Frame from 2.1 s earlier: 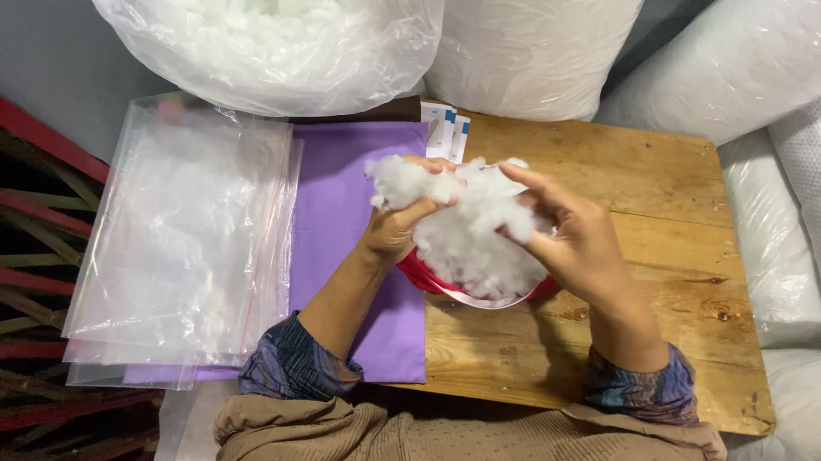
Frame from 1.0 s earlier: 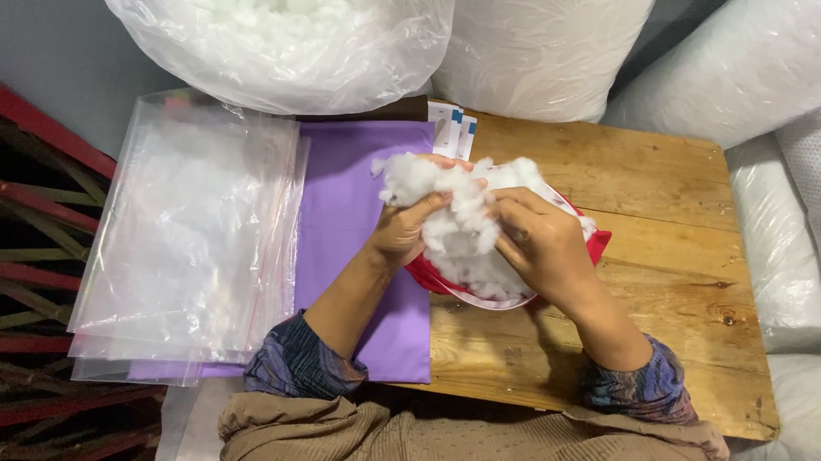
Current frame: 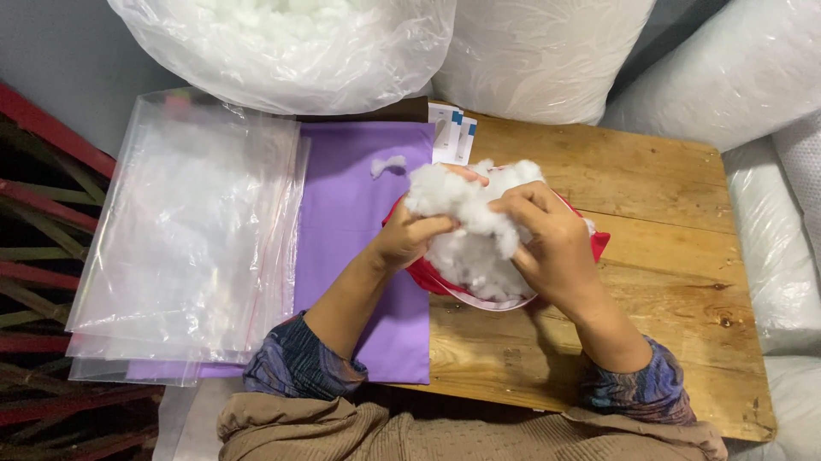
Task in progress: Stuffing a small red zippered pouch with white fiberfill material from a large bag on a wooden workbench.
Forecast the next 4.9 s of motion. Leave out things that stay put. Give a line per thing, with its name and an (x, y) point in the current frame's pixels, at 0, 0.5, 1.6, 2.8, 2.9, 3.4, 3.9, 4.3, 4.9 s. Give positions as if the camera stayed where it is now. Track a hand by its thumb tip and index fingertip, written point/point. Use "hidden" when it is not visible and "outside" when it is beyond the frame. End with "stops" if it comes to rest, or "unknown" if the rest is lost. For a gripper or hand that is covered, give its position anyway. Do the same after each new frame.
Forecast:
large clump of white fiberfill: (459, 201) (433, 185) (451, 193) (446, 197) (426, 191) (470, 206) (490, 209) (494, 207) (469, 208)
left hand: (456, 222)/(472, 171) (454, 184)/(452, 153) (460, 207)/(452, 179) (466, 203)/(463, 197) (463, 201)/(459, 197) (458, 226)/(477, 190) (450, 198)/(462, 168) (471, 211)/(469, 194) (465, 212)/(459, 189)
right hand: (502, 226)/(492, 212) (509, 248)/(511, 243) (527, 239)/(528, 196) (550, 215)/(568, 207) (578, 220)/(606, 205) (500, 221)/(504, 211) (515, 238)/(528, 223) (520, 224)/(527, 216) (542, 237)/(493, 201)

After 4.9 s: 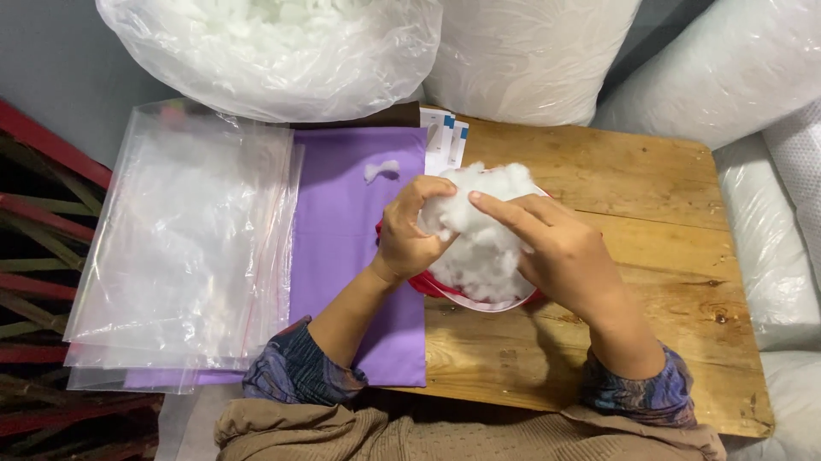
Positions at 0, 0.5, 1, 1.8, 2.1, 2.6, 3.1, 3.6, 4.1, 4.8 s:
large clump of white fiberfill: (459, 211) (506, 211) (458, 214) (460, 210) (493, 216) (461, 220) (527, 225) (471, 223) (482, 220) (517, 226)
left hand: (456, 215)/(450, 192) (453, 205)/(441, 182) (463, 215)/(451, 184) (461, 216)/(451, 180) (455, 207)/(445, 193) (458, 224)/(449, 199) (439, 194)/(432, 179) (462, 221)/(456, 204) (445, 209)/(444, 178) (453, 209)/(445, 184)
right hand: (533, 238)/(482, 203) (574, 232)/(573, 213) (506, 231)/(491, 233) (521, 236)/(476, 206) (520, 225)/(523, 212) (489, 242)/(481, 233) (573, 254)/(580, 226) (492, 234)/(489, 217) (506, 247)/(507, 234) (543, 248)/(550, 234)

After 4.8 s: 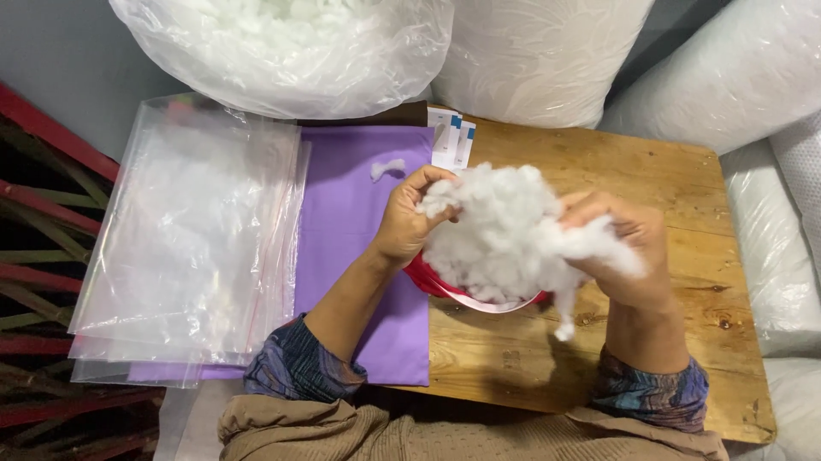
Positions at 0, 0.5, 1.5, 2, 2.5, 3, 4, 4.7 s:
large clump of white fiberfill: (526, 224) (480, 226) (471, 218) (532, 230) (486, 216) (524, 222) (519, 204) hidden
left hand: (461, 207)/(454, 181) (471, 227)/(466, 211) (456, 201)/(448, 192) (454, 193)/(444, 189) (461, 208)/(463, 197) (458, 198)/(455, 197) (466, 226)/(487, 191) (478, 279)/(472, 208)
right hand: (553, 246)/(561, 233) (495, 242)/(488, 203) (484, 238)/(491, 230) (553, 251)/(571, 234) (498, 228)/(499, 211) (545, 240)/(559, 222) (542, 218)/(549, 195) (487, 248)/(482, 215)

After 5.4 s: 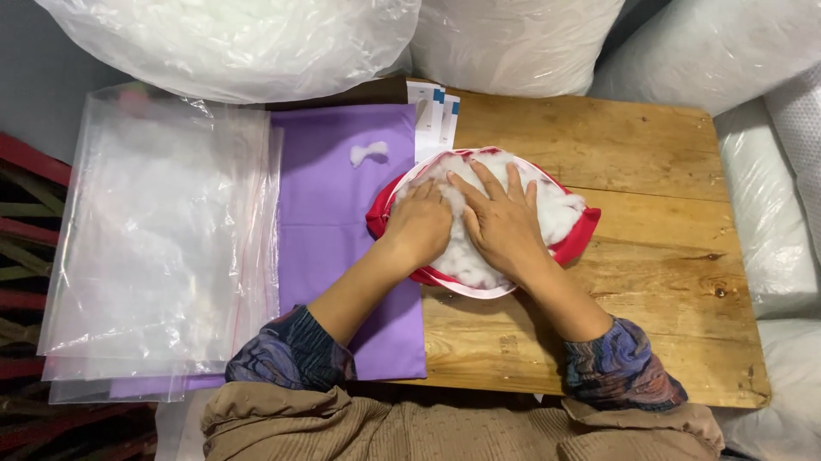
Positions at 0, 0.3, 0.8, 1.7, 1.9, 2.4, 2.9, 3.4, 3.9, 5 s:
left hand: (443, 227)/(445, 200) (463, 249)/(465, 192) (483, 245)/(468, 184) (474, 246)/(484, 182) (495, 245)/(515, 195) (505, 249)/(518, 207) (505, 249)/(514, 211) (503, 242)/(529, 189) (393, 207)/(390, 200) (354, 158)/(351, 137)
right hand: (464, 210)/(450, 178) (474, 227)/(465, 184) (465, 221)/(465, 184) (494, 231)/(492, 197) (504, 235)/(511, 193) (575, 219)/(563, 189) (627, 212)/(630, 205) (587, 201)/(595, 158) (437, 230)/(433, 199) (383, 144)/(379, 122)

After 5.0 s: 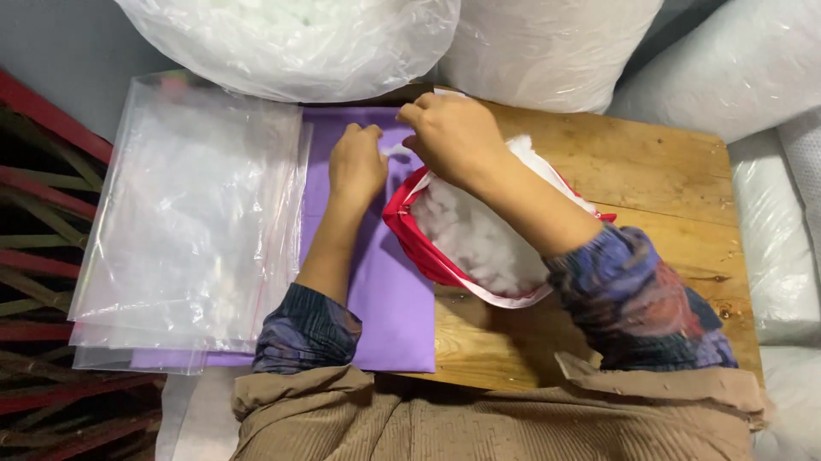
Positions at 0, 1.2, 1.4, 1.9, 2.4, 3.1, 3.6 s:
red zippered pouch: (488, 230) (488, 230) (488, 230) (488, 230) (498, 228) (510, 231) (499, 225)
left hand: (379, 158)/(378, 137) (472, 241)/(474, 202) (449, 226)/(446, 206) (502, 232)/(507, 165) (534, 253)/(534, 219) (492, 219)/(498, 176) (396, 193)/(391, 196)
right hand: (412, 146)/(410, 125) (501, 244)/(502, 206) (523, 239)/(522, 207) (561, 242)/(566, 185) (624, 226)/(623, 223) (543, 221)/(554, 181) (467, 241)/(464, 208)

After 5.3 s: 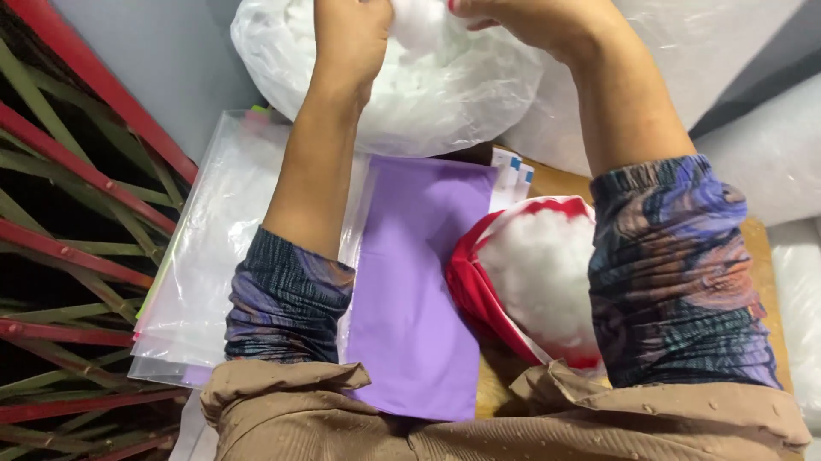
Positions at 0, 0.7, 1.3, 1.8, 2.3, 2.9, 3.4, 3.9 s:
handful of white fiberfill: (418, 23) (573, 221) (573, 207) (585, 240) (603, 285) (591, 287) (664, 290) (591, 286)
right hand: (460, 8)/(468, 1) (565, 255)/(576, 237) (653, 296)/(666, 251) (705, 283)/(702, 279) (638, 300)/(637, 295) (624, 317)/(619, 284) (773, 313)/(768, 309) (615, 303)/(630, 308)

